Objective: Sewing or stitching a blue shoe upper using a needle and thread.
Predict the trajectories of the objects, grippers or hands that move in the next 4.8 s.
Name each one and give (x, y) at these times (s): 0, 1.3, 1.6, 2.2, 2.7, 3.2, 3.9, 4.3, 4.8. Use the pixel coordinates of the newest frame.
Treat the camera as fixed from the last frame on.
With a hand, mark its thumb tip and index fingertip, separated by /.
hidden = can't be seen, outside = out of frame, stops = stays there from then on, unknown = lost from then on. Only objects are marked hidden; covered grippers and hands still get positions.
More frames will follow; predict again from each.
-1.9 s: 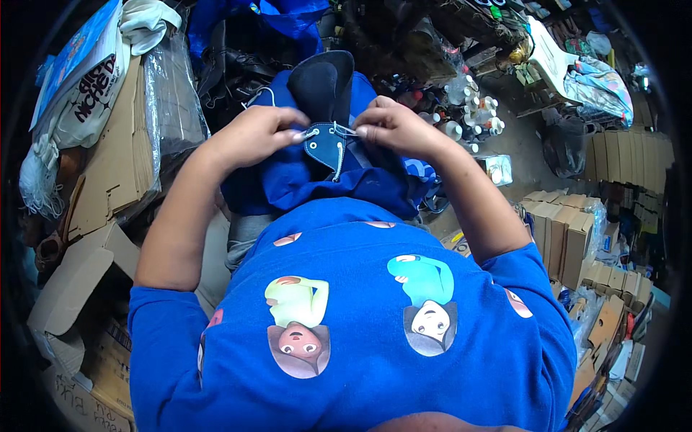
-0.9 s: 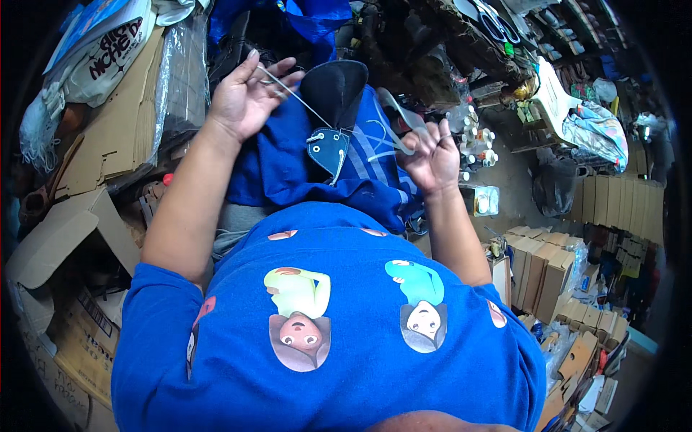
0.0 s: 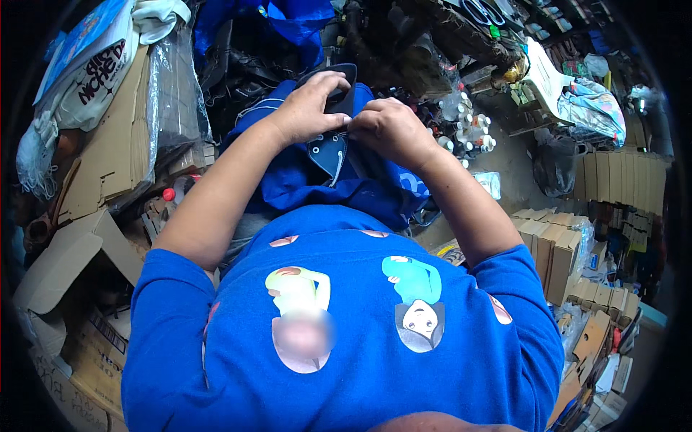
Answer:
blue shoe upper: (331, 135) (326, 122) stops
white thread: (257, 108) (295, 107) stops
sewing needle: hidden hidden hidden hidden hidden (297, 122) (315, 125) (317, 126) hidden
left hand: (344, 120)/(347, 86) (325, 109)/(338, 104) (325, 114)/(338, 105) (321, 120)/(338, 98) (320, 99)/(335, 77) (282, 125)/(285, 119) (300, 131)/(314, 123) (306, 128)/(315, 119) (311, 127)/(310, 119)
right hand: (360, 139)/(357, 128) (361, 126)/(350, 119) (356, 124)/(342, 118) (355, 115)/(345, 113) (350, 130)/(344, 122) (357, 140)/(341, 125) (357, 126)/(340, 120) (355, 134)/(340, 124) (340, 128)/(345, 126)

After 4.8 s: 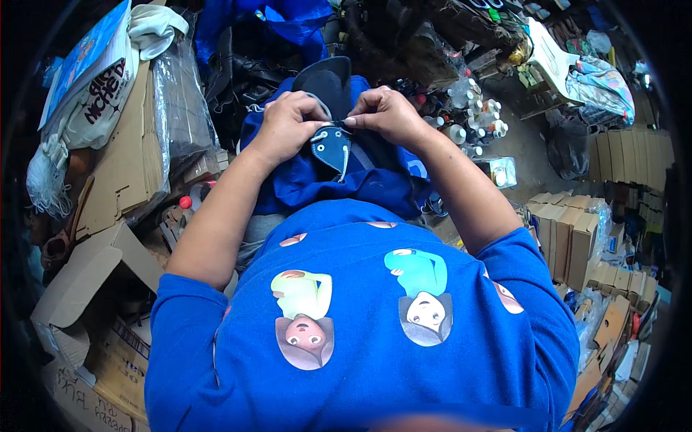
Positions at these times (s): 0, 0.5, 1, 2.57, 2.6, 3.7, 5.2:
white thread: (319, 103) (370, 108) (295, 96) (370, 123) (370, 123) (360, 120) hidden
left hand: (322, 126)/(320, 118) (323, 122)/(328, 121) (314, 121)/(317, 119) (310, 125)/(303, 121) (311, 124)/(299, 127) (338, 116)/(333, 108) (333, 111)/(339, 102)
right hand: (351, 125)/(355, 123) (393, 115)/(396, 111) (361, 121)/(360, 119) (383, 138)/(387, 131) (382, 137)/(388, 134) (370, 115)/(363, 110) (357, 126)/(355, 124)

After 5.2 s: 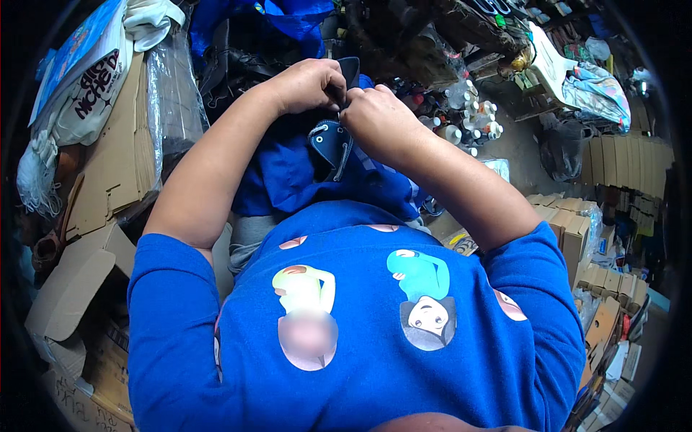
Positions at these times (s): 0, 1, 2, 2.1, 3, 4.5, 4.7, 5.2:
blue shoe upper: (331, 127) (329, 117) (343, 117) (342, 125) (345, 136) (342, 128) stops
white thread: hidden (304, 105) (274, 124) (274, 124) (369, 141) (358, 137) stops
left hand: (332, 110)/(338, 100) (223, 64)/(244, 66) (339, 165)/(330, 127) (332, 169)/(330, 134) (359, 117)/(359, 88) (339, 122)/(355, 106) (345, 116)/(356, 106) (344, 114)/(358, 106)
right hand: (356, 125)/(354, 124) (429, 79)/(418, 89) (352, 107)/(363, 83) (355, 112)/(371, 98) (383, 150)/(393, 145) (379, 133)/(367, 124) (380, 136)/(369, 126) (379, 134)/(364, 123)

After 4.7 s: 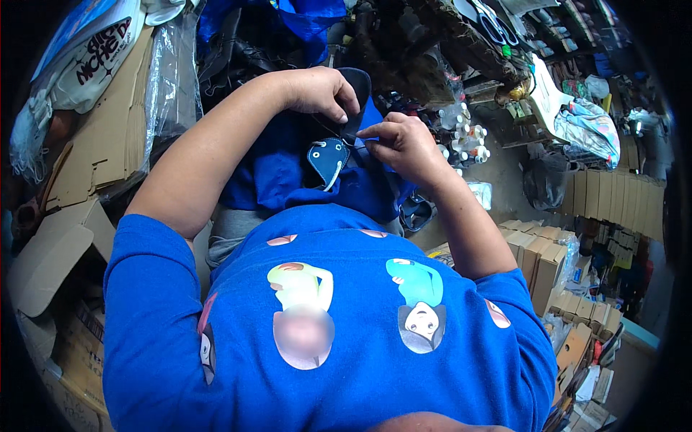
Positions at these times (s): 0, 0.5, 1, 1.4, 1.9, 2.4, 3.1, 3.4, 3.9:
left hand: (342, 123)/(354, 114) (341, 121)/(356, 114) (337, 121)/(355, 115) (338, 118)/(354, 113) (335, 128)/(352, 113) (334, 129)/(356, 111) (293, 122)/(316, 108) (293, 123)/(303, 117) (302, 130)/(317, 125)
right hand: (373, 147)/(364, 135) (373, 144)/(359, 133) (368, 149)/(356, 134) (366, 148)/(357, 133) (366, 144)/(353, 134) (370, 146)/(355, 134) (363, 149)/(352, 136) (362, 156)/(348, 138) (365, 137)/(349, 131)

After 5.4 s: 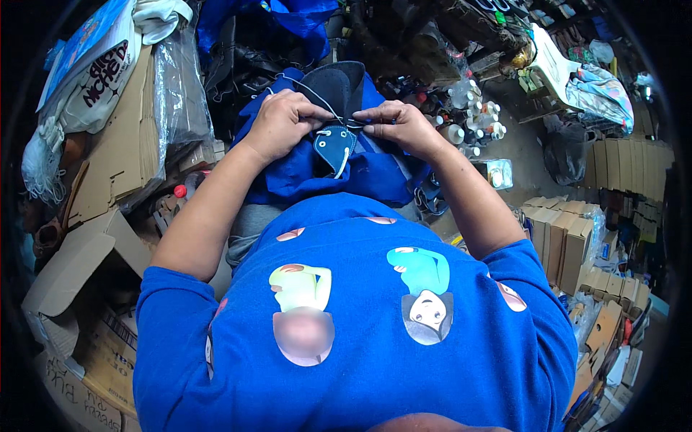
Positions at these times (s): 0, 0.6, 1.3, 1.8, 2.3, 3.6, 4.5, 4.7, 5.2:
blue shoe upper: (335, 121) (337, 125) (338, 118) (341, 108) (336, 121) (341, 122) (341, 122) (341, 122) (351, 124)
white thread: (307, 90) (307, 90) (372, 125) (384, 116) (303, 85) (337, 115) (339, 124) (339, 118) (368, 123)
left hand: (314, 124)/(325, 116) (333, 124)/(331, 118) (329, 119)/(330, 114) (358, 124)/(333, 124) (330, 120)/(327, 117) (41, 127)/(38, 122) (286, 112)/(281, 105) (314, 105)/(322, 74) (354, 121)/(349, 106)
right hand: (367, 133)/(355, 119) (348, 122)/(352, 120) (394, 133)/(394, 130) (397, 118)/(402, 119) (363, 125)/(361, 123) (528, 175)/(530, 166) (434, 127)/(432, 131) (427, 121)/(420, 107) (385, 116)/(379, 110)

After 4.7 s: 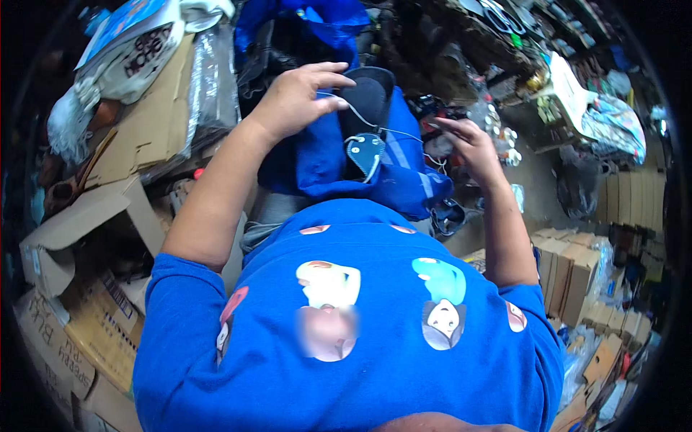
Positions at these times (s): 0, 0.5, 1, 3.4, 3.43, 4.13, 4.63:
white thread: (362, 119) (385, 130) (378, 130) (353, 117) (354, 119) (296, 99) (389, 132)
left hand: (341, 107)/(351, 79) (376, 128)/(373, 114) (379, 125)/(378, 119) (306, 62)/(305, 82) (305, 62)/(303, 83) (384, 117)/(381, 81) (381, 108)/(385, 86)
right hand: (445, 136)/(439, 123) (405, 126)/(401, 120) (394, 138)/(391, 129) (448, 109)/(444, 135) (450, 111)/(446, 136) (384, 138)/(387, 131) (411, 136)/(412, 135)

